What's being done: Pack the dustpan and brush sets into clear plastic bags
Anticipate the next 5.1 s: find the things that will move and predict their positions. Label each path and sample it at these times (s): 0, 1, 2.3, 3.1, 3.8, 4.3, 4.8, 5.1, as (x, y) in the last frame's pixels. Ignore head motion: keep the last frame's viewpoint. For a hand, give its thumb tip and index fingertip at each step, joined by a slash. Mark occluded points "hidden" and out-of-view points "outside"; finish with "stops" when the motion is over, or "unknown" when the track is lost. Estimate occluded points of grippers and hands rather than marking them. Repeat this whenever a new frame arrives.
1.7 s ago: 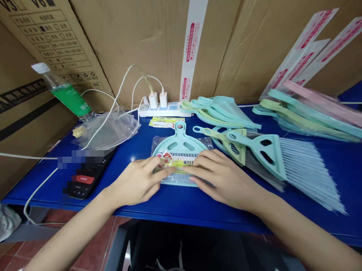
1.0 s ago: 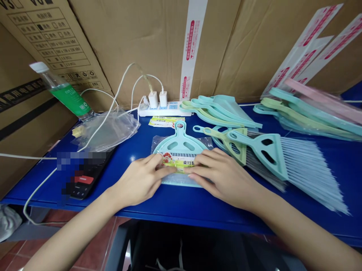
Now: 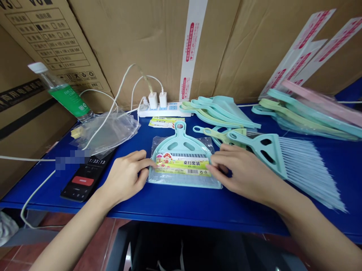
left hand: (143, 165)/(156, 168) (153, 164)/(152, 169) (156, 168)/(164, 167) (145, 165)/(154, 171) (146, 167)/(156, 169) (151, 171)/(166, 167) (146, 167)/(158, 158) (146, 168)/(158, 159)
right hand: (211, 163)/(226, 177) (215, 166)/(217, 166) (179, 181)/(170, 169) (184, 178)/(174, 170) (186, 175)/(177, 171) (187, 175)/(178, 171) (190, 173)/(179, 171) (190, 172)/(178, 170)

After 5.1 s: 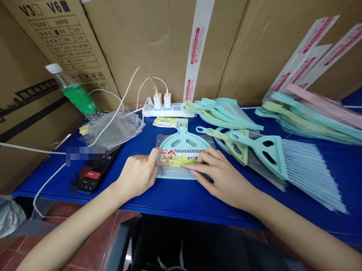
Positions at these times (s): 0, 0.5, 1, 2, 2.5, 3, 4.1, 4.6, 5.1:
bagged mint dustpan and brush set: (183, 152) (183, 152) (185, 153) (190, 152) (189, 148) (197, 155) outside (361, 177) outside
mint hand brush: (279, 157) (279, 157) (279, 157) (279, 157) (279, 157) (279, 157) (279, 157) (266, 154) (270, 153)
left hand: (150, 164)/(162, 156) (149, 162)/(161, 157) (154, 154)/(158, 153) (159, 159)/(167, 150) (153, 155)/(158, 140) (164, 164)/(166, 149) (263, 157)/(274, 144) (231, 143)/(250, 147) (243, 137)/(252, 137)
right hand: (192, 168)/(180, 167) (205, 155)/(199, 163) (223, 146)/(210, 145) (210, 151)/(201, 136) (211, 150)/(204, 141) (226, 140)/(211, 127) outside outside unknown

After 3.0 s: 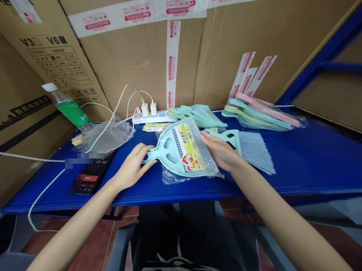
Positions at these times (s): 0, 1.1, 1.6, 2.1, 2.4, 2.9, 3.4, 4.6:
bagged mint dustpan and brush set: (182, 152) (305, 158) (290, 154) (288, 152) stops
mint dustpan: (201, 114) (201, 114) (201, 114) (201, 114) (204, 112) (206, 111) (176, 123) (176, 165)
mint hand brush: (237, 145) (237, 145) (229, 144) (231, 143) (232, 142) (233, 140) (231, 140) (213, 141)
left hand: (155, 158)/(155, 148) (225, 145)/(232, 135) (204, 138)/(218, 140) (211, 133)/(218, 132) (204, 116)/(208, 115) (205, 114)/(205, 116) (177, 135)/(173, 138) (144, 150)/(149, 149)
right hand: (197, 135)/(188, 127) (337, 187)/(330, 160) (325, 166)/(294, 156) unknown

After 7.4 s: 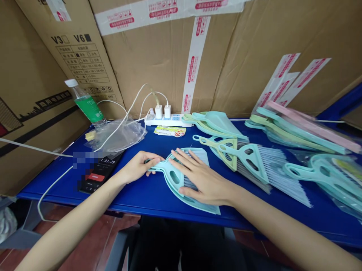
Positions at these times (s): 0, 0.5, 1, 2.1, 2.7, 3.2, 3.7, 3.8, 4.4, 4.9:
mint dustpan: (188, 178) (187, 179) (183, 178) (176, 176) (177, 176) (177, 175) (177, 175) (178, 175) (181, 176) (185, 174)
mint hand brush: (183, 175) (182, 176) (179, 175) (173, 173) (173, 174) (173, 173) (173, 173) (174, 173) (177, 174) (180, 172)
yellow printed label card: (170, 131) (170, 131) (170, 131) (172, 131) (181, 158) (185, 176) (186, 175) (187, 175) (192, 177) (195, 173)
left hand: (165, 161)/(167, 164) (165, 163)/(166, 163) (159, 162)/(162, 165) (150, 159)/(153, 165) (151, 159)/(154, 165) (152, 159)/(156, 164) (153, 158)/(157, 162) (153, 158)/(157, 162) (156, 160)/(159, 163) (158, 160)/(161, 164)

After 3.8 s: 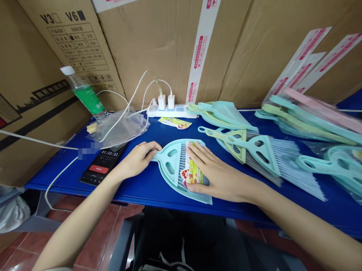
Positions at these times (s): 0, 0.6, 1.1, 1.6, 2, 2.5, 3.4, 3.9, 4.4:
mint dustpan: (183, 167) (187, 168) (190, 166) (192, 166) (194, 167) (192, 167) (191, 159) stops
mint hand brush: (179, 165) (182, 166) (186, 164) (188, 163) (189, 165) (187, 164) (186, 156) stops
yellow printed label card: (193, 167) (198, 169) (202, 165) (205, 164) (206, 165) (204, 165) (202, 157) (206, 155) (210, 158)
left hand: (156, 150)/(161, 154) (160, 152)/(164, 155) (162, 152)/(165, 156) (166, 151)/(167, 155) (166, 152)/(168, 156) (165, 152)/(166, 156) (165, 145)/(162, 146) (164, 145)/(165, 147) (166, 145)/(166, 146)
right hand: (183, 189)/(183, 148) (190, 182)/(191, 145) (201, 168)/(192, 144) (203, 156)/(196, 138) (202, 150)/(194, 137) (208, 145)/(197, 136) (203, 146)/(207, 125) (201, 152)/(190, 139) (203, 155)/(191, 143)

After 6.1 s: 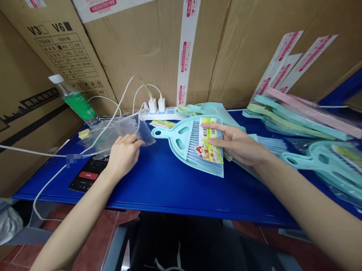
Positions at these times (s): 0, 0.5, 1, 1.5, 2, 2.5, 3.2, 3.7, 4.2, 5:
mint dustpan: (193, 145) (203, 145) (201, 157) (197, 158) (190, 161) (189, 159) (190, 162) (187, 164) (187, 165) (176, 165)
mint hand brush: (188, 141) (197, 142) (194, 153) (190, 155) (185, 157) (184, 156) (184, 159) (182, 161) (181, 162) (172, 161)
yellow printed label card: (210, 141) (219, 141) (217, 153) (213, 154) (205, 158) (204, 157) (205, 158) (199, 162) (197, 163) (186, 163)
clear plastic bag: (129, 133) (142, 155) (139, 159) (138, 154) (146, 157) (150, 156) (162, 164) (166, 166) stops
left hand: (138, 145)/(143, 147) (151, 177)/(153, 182) (152, 160)/(151, 157) (145, 152)/(148, 146) (157, 155)/(160, 148) (150, 148)/(152, 139) (147, 152)/(147, 151) (142, 154)/(141, 154) (142, 155)/(140, 155) (133, 153)/(136, 151)
right hand: (202, 140)/(195, 126) (208, 141)/(202, 128) (207, 150)/(200, 138) (203, 153)/(197, 138) (198, 156)/(193, 142) (198, 156)/(191, 141) (198, 156)/(190, 142) (196, 155)/(189, 141) (196, 164)/(189, 140) (194, 163)/(187, 146)

